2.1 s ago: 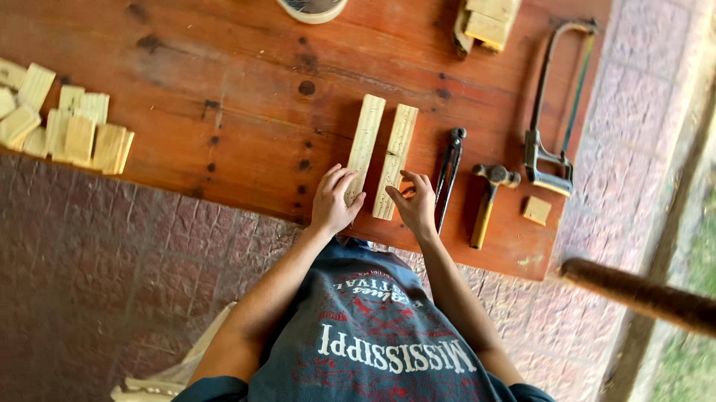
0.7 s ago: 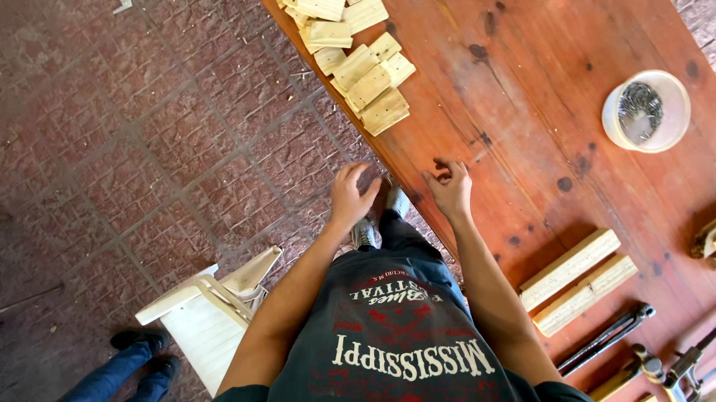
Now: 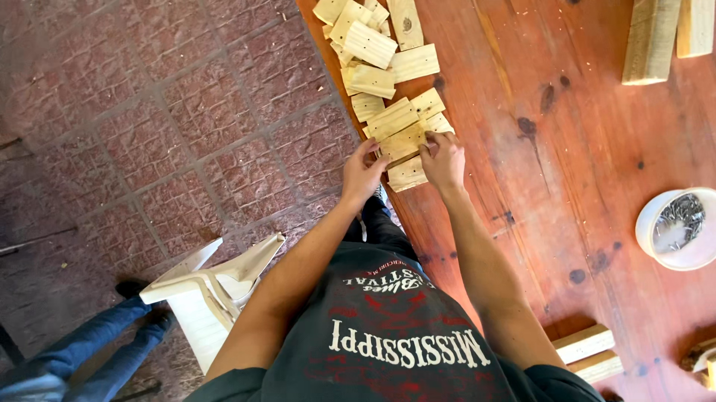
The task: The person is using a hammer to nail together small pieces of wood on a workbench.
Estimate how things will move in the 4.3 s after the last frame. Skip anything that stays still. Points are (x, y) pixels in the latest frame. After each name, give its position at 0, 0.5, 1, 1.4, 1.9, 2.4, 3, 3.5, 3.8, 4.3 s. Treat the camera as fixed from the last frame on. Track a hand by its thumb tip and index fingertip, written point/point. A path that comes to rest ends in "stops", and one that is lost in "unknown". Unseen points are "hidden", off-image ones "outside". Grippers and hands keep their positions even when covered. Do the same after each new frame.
small flat rectangular wood piece: (403, 142) (422, 161) (489, 283) (553, 356) (589, 346) (586, 339) (581, 337) stops
left hand: (387, 158)/(374, 137) (389, 170)/(391, 143) (464, 281)/(481, 262) (556, 364)/(569, 347) (610, 350)/(618, 342) (613, 344)/(621, 337) (608, 347)/(620, 336) (613, 327)/(624, 321) (613, 318)/(617, 311) (616, 317)/(615, 309)
right hand: (421, 147)/(426, 133) (438, 186)/(452, 168) (488, 316)/(514, 314) (554, 389)/(580, 392) (602, 382)/(623, 384) (603, 377)/(627, 379) (604, 381)/(628, 385) (611, 378)/(628, 380) (614, 355)/(627, 353) (655, 272)/(664, 269)

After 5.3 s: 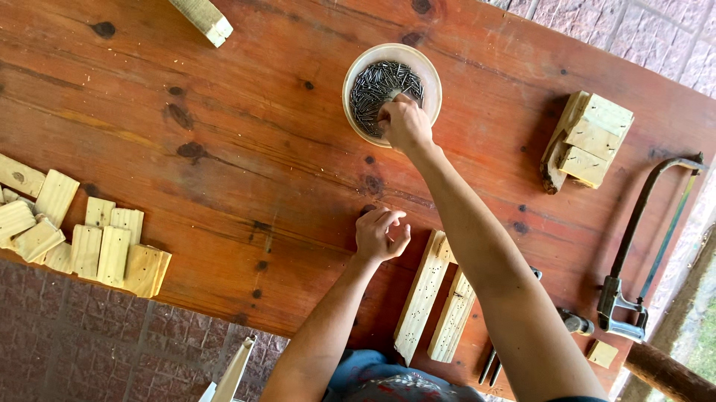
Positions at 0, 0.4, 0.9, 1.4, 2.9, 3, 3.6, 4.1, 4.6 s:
ball-peen hammer with wooden handle: (573, 324) (573, 324) (573, 324) (573, 324) (573, 324) (573, 324) (573, 324) (565, 345) (511, 294)
small metal nail: hidden (390, 128) (450, 191) (499, 278) (492, 267) (493, 268) (494, 272) (490, 268) (489, 268)
left hand: (408, 227)/(404, 218) (409, 226)/(405, 220) (414, 227)/(412, 223) (422, 239)/(424, 236) (487, 268)/(489, 266) (489, 269)/(488, 268) (491, 271)/(492, 273) (487, 268)/(490, 270) (487, 268)/(486, 269)
right hand: (381, 124)/(379, 121) (393, 132)/(388, 124) (446, 202)/(449, 188) (497, 279)/(500, 271) (499, 273)/(496, 269) (501, 275)/(497, 269) (543, 331)/(548, 328) (557, 346)/(562, 357) (505, 307)/(511, 314)

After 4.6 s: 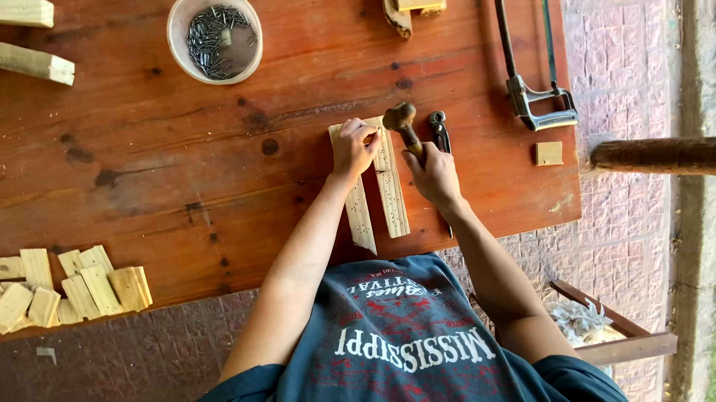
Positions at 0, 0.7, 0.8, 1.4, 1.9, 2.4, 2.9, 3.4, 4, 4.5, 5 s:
left hand: (377, 131)/(377, 132) (377, 131)/(377, 133) (378, 132)/(377, 133) (385, 139)/(372, 127) (385, 140)/(372, 125) (385, 138)/(374, 120) (384, 139)/(373, 120) (383, 138)/(371, 121) (383, 134)/(373, 124) (383, 137)/(373, 119) (368, 142)/(352, 117)

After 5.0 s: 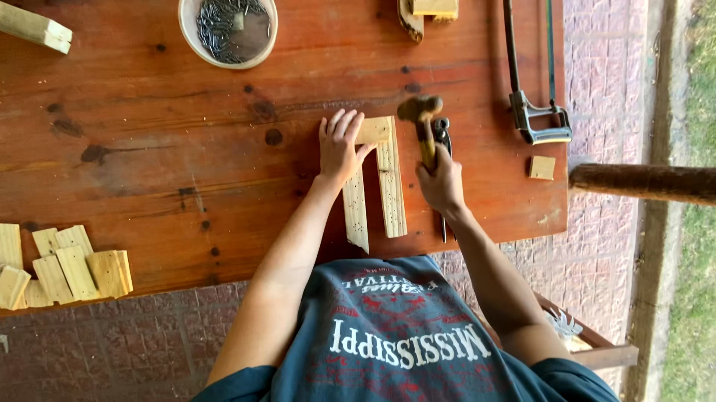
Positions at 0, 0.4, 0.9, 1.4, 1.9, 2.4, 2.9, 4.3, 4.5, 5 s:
ball-peen hammer with wooden handle: (426, 138) (399, 156) (445, 183) (457, 189) (464, 186) (485, 177) (484, 179) (492, 180) stops
left hand: (375, 142)/(362, 116) (378, 143)/(363, 117) (378, 145)/(365, 116) (381, 145)/(366, 116) (387, 143)/(371, 119) (459, 207)/(462, 181) (453, 209)/(457, 180) (272, 102)/(255, 87) stops
right hand: (421, 166)/(425, 153) (402, 180)/(407, 169) (439, 209)/(443, 198) (449, 212)/(455, 202) (456, 203)/(462, 198) (480, 190)/(492, 184) (477, 196)/(495, 186) (235, 57)/(233, 54) (244, 17)/(242, 15) (259, 20)/(261, 22)

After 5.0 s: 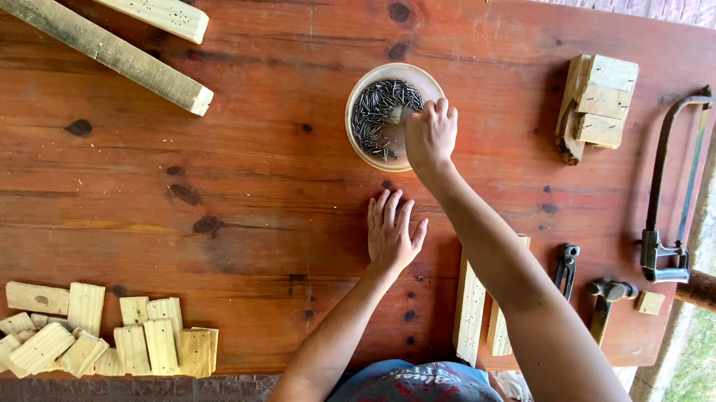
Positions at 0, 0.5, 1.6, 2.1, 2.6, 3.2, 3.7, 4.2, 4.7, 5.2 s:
ball-peen hammer with wooden handle: (602, 312) (602, 312) (602, 312) (602, 312) (602, 312) (602, 312) (603, 308) (573, 290) (511, 282) (513, 281)
left hand: (425, 218)/(412, 202) (427, 222)/(415, 206) (495, 265)/(499, 247) (490, 264)/(500, 247) (503, 263)/(503, 259) (508, 265)/(510, 264) (509, 268)/(511, 269) (496, 262)/(498, 264) stops
right hand: (418, 122)/(418, 123) (469, 201)/(467, 200) (505, 262)/(508, 263) (501, 263)/(501, 263) (525, 275)/(525, 271) (607, 323)/(618, 322) (597, 318)/(606, 327) (572, 308)/(571, 321) (510, 298)/(517, 305) (514, 298)/(518, 305)

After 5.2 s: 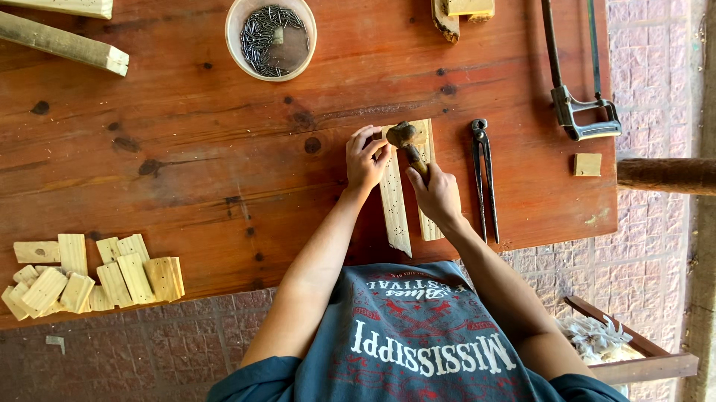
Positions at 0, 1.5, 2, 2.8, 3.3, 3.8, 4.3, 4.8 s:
left hand: (387, 142)/(386, 143) (387, 144)/(386, 144) (387, 144)/(386, 144) (386, 145)/(386, 145) (389, 145)/(387, 144) (389, 144)/(388, 144) (388, 144)/(388, 143) (398, 153)/(385, 128)

